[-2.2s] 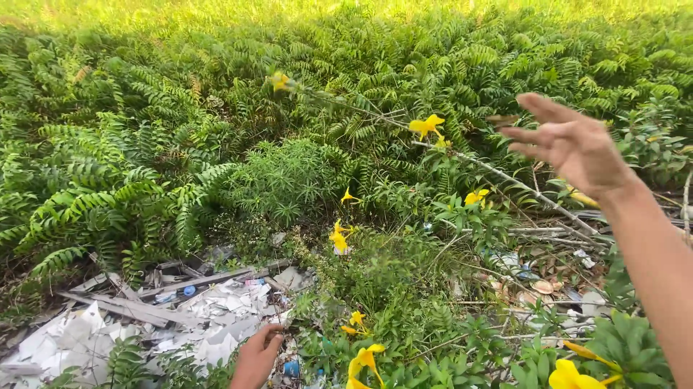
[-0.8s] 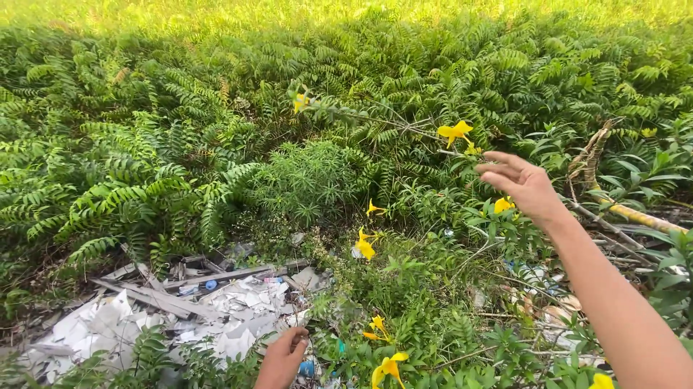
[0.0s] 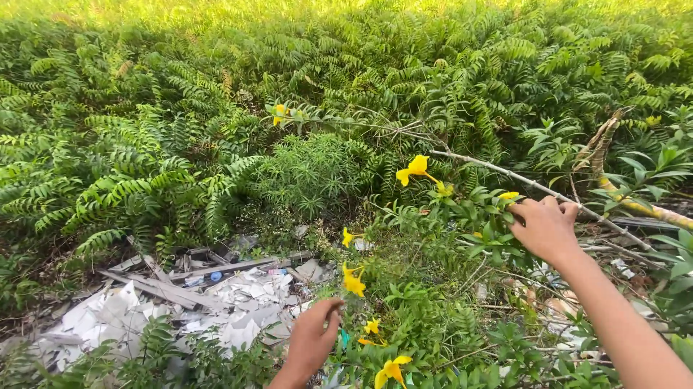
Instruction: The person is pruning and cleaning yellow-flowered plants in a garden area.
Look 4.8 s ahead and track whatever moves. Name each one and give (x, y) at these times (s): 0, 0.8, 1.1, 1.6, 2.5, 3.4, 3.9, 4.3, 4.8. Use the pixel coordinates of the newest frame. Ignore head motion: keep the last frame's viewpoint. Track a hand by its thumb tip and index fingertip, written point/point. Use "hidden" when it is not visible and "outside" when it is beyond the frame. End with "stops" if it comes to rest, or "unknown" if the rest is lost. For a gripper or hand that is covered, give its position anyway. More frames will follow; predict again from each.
long grey branch with yellow flowers: (446, 155) (446, 155) (446, 155) (446, 155) (446, 155) (446, 155) (444, 149) (446, 141) (454, 146)
leafy green shoot with yellow flowers: (471, 211) (493, 228) (491, 231) (493, 234) (496, 239) (502, 235) (500, 215) (507, 196) (517, 209)
left hand: (337, 313)/(341, 304) (462, 223)/(464, 223) (454, 198)/(457, 200) (464, 216)/(454, 207) (450, 232)/(450, 231) (454, 243)/(450, 243) (456, 234)/(453, 222) (471, 193)/(459, 177) (459, 179)/(452, 158)
right hand: (510, 225)/(512, 215) (523, 244)/(518, 234) (521, 245)/(517, 234) (524, 245)/(518, 234) (515, 248)/(511, 239) (558, 194)/(565, 179) (563, 203)/(578, 187) (579, 207)/(595, 187) (576, 211)/(591, 190)

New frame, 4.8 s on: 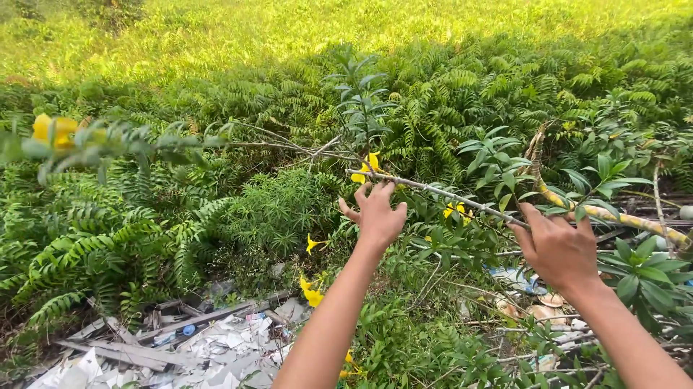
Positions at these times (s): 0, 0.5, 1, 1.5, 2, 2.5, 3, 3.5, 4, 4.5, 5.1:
long grey branch with yellow flowers: (384, 177) (382, 180) (381, 188) (378, 189) (382, 195) (378, 200) (376, 205) (376, 209) (387, 172) (386, 171) (361, 187)
left hand: (402, 206)/(394, 185) (393, 209)/(393, 189) (381, 204)/(371, 185) (308, 213)/(285, 206) (367, 183)/(352, 165) (358, 179)/(350, 185) (351, 185)/(349, 190) (357, 187)/(349, 190) (355, 272)/(348, 264) (291, 296)/(277, 302) (248, 283)/(270, 256)
right hand: (513, 227)/(524, 204) (516, 229)/(526, 205) (516, 233)/(523, 209) (515, 233)/(525, 211) (514, 236)/(522, 212) (517, 240)/(523, 216) (517, 242)/(523, 219) (513, 239)/(519, 217) (515, 224)/(522, 198) (515, 215)/(516, 209) outside/(655, 202)

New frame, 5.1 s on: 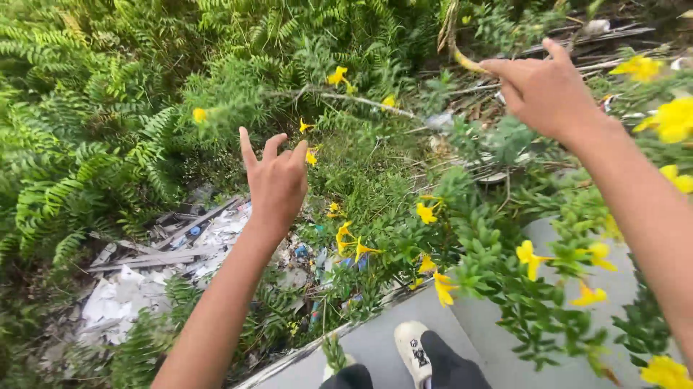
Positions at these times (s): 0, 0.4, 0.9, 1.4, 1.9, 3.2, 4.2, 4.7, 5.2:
small dry twig: hidden hidden hidden hidden hidden (488, 224) (488, 221) (508, 197) (533, 166)
left hand: (298, 162)/(303, 145) (321, 149)/(323, 134) (501, 209)/(476, 203) (537, 251)/(514, 236) (426, 232)/(416, 216) (409, 256)/(411, 253) (416, 223)/(409, 220) (386, 200)/(359, 185) (406, 224)/(380, 209)
right hand: (503, 86)/(488, 69) (596, 66)/(579, 38) outside outside (691, 181)/(656, 171) (493, 208)/(487, 215) (490, 230)/(494, 233) (544, 175)/(539, 159) (549, 170)/(543, 167)

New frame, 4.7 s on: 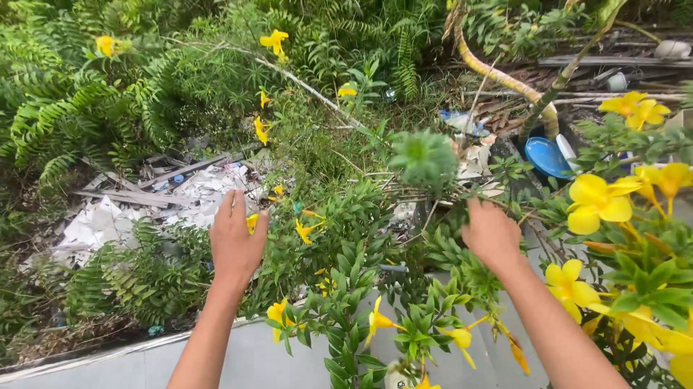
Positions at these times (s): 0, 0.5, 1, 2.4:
small dry twig: (425, 236) (448, 211) (484, 282) hidden
left hand: (265, 215)/(238, 192) (267, 250)/(244, 226) (480, 319)/(446, 257) unknown
right hand: (464, 223)/(467, 203) (462, 221)/(460, 215) (492, 300)/(486, 261) unknown

